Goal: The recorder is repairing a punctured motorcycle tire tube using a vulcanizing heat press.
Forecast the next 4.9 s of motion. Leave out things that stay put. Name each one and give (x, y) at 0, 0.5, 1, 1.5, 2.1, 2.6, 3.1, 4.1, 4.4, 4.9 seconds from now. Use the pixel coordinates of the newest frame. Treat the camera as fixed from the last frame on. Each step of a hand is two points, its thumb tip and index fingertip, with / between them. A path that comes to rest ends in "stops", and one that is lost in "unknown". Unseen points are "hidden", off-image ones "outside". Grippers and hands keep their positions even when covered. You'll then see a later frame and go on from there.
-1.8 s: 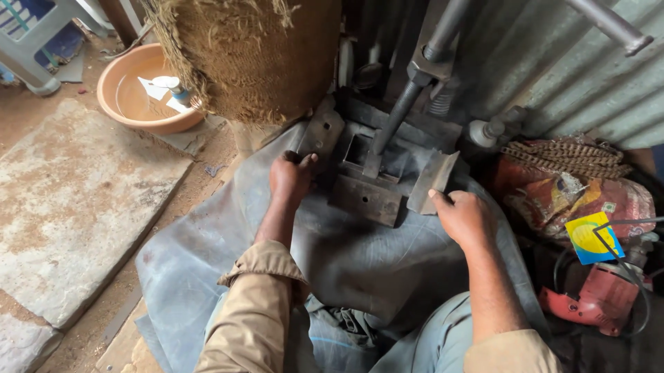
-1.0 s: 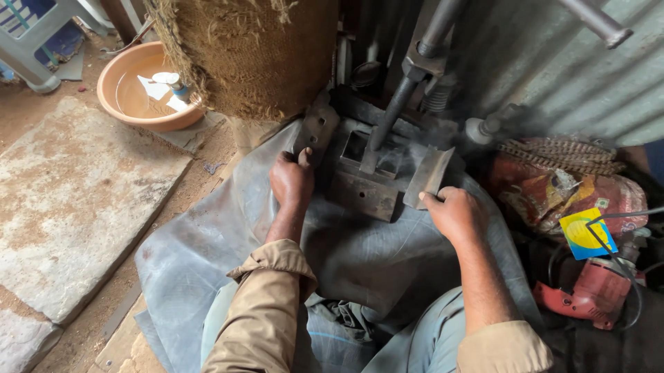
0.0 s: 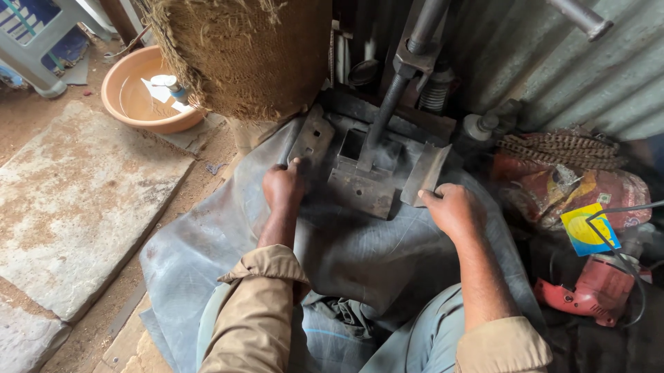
flat metal plate with two holes: (311, 141) (301, 142) (303, 145) (309, 154) (292, 197) (289, 316) hidden hidden hidden hidden
rectangular metal plate with one hole: (360, 192) (360, 192) (360, 192) (360, 192) (360, 192) (360, 192) (360, 192) (360, 192) (360, 192) (373, 182)
curved metal plate: (425, 174) (428, 173) (428, 176) (434, 178) (433, 173) (435, 173) (428, 174) (434, 182) stops
left hand: (299, 160)/(295, 176) (288, 161)/(293, 177) (295, 162)/(291, 179) (296, 160)/(300, 175) (276, 204)/(282, 217) (273, 304)/(274, 315) (346, 257)/(342, 252) (323, 284)/(321, 289) (315, 233)/(306, 225) (344, 173)/(324, 182)
right hand: (421, 193)/(435, 202) (422, 193)/(436, 204) (423, 191)/(439, 206) (428, 191)/(442, 204) (427, 193)/(440, 196) (432, 194)/(441, 198) (424, 192)/(435, 202) (434, 192)/(444, 202) (433, 202)/(443, 206) (435, 200)/(442, 204)

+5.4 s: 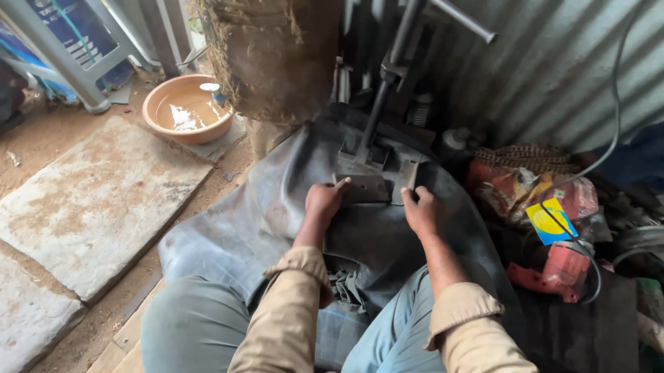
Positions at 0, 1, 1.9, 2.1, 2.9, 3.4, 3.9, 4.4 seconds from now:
curved metal plate: (406, 181) (408, 179) (404, 178) (409, 179) (329, 216) hidden hidden hidden
left hand: (351, 180)/(338, 193) (336, 251)/(334, 259) (350, 272)/(343, 270) (346, 278)/(339, 272) (318, 242)/(319, 253) (310, 282)/(301, 284) (341, 246)/(335, 237) (337, 269)/(329, 255)
right hand: (405, 188)/(412, 197) (406, 188)/(415, 198) (406, 188)/(412, 198) (413, 187)/(417, 198) (338, 239)/(338, 255) (396, 175)/(392, 187) (419, 175)/(412, 186) (407, 175)/(402, 184)

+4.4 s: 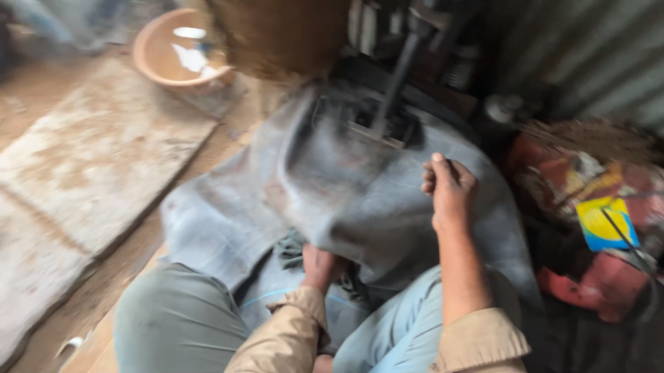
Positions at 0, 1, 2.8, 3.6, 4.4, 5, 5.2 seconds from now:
dark grey-green rag: (301, 256) (324, 292) (329, 271) (274, 204) (344, 149) (280, 188) (200, 207)
left hand: (343, 248)/(336, 232) (311, 259)/(321, 248) unknown
right hand: (438, 157)/(428, 168) (321, 276)/(318, 253) (324, 267)/(325, 247) (326, 229)/(327, 215) (462, 167)/(454, 164) (489, 169)/(481, 165) (478, 171)/(468, 168)

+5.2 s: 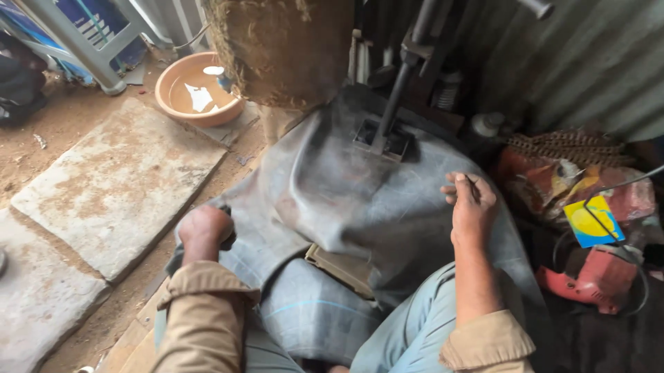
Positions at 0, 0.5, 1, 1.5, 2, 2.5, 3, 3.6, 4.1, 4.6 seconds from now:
dark grey-green rag: (216, 232) (314, 229) (292, 211) (285, 222) (290, 229) (309, 212) (311, 205) (268, 248) stops
left hand: (226, 223)/(223, 227) (311, 204)/(315, 209) (290, 194)/(289, 194) (277, 188)/(282, 199) (278, 191)/(283, 197) (313, 189)/(302, 189) (315, 178)/(301, 184) (342, 277)/(336, 273) (382, 269)/(379, 263) (378, 263)/(374, 258)
right hand: (460, 176)/(452, 175) (323, 239)/(328, 204) (314, 245)/(313, 237) (403, 187)/(404, 182) (383, 203)/(384, 199) (425, 175)/(426, 170) (450, 127)/(450, 122) (430, 164)/(430, 160) (415, 170)/(414, 166) (414, 171)/(412, 168)

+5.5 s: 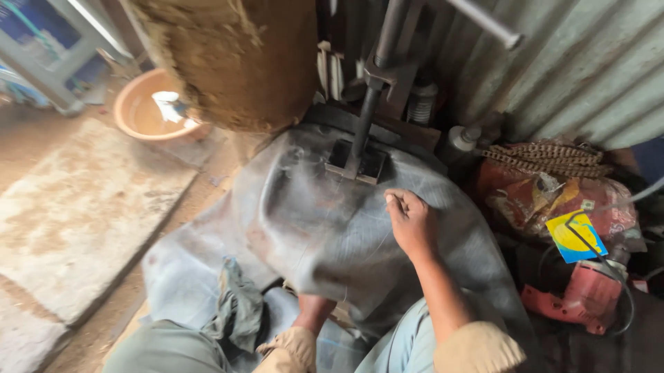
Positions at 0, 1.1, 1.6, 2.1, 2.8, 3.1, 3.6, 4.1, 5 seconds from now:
curved metal plate: hidden (361, 246) (419, 138) (397, 128) (388, 123) (390, 120) (395, 114) (391, 120) (387, 121)
left hand: (337, 284)/(332, 279) (338, 228)/(336, 219) (344, 229)/(332, 216) (344, 228)/(334, 218) (344, 227)/(335, 218) (343, 227)/(337, 219) (343, 226)/(337, 218) (343, 225)/(336, 218) (339, 223)/(330, 214)
right hand: (389, 197)/(388, 194) (396, 251)/(398, 245) (444, 143)/(449, 141) (416, 129)/(422, 124) (407, 124)/(413, 121) (406, 124)/(414, 119) (413, 123)/(419, 115) (411, 125)/(416, 118) (428, 187)/(436, 175)

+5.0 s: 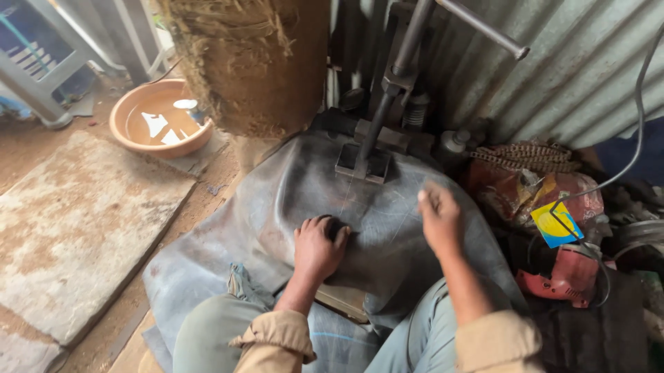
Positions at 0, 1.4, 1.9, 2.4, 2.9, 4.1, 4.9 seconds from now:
dark grey-green rag: (245, 286) (305, 309) (314, 297) (375, 252) (392, 225) (379, 227) (379, 226)
left hand: (345, 228)/(336, 222) (314, 291)/(296, 290) (313, 284)/(314, 271) (338, 276)/(319, 239) (341, 284)/(331, 256) (335, 277)/(331, 261) (335, 278)/(331, 263)
right hand: (420, 193)/(426, 183) (321, 299)/(327, 269) (308, 335)/(325, 255) (387, 239)/(394, 228) (390, 229)/(413, 207) (367, 238)/(387, 216) (367, 239)/(386, 215)

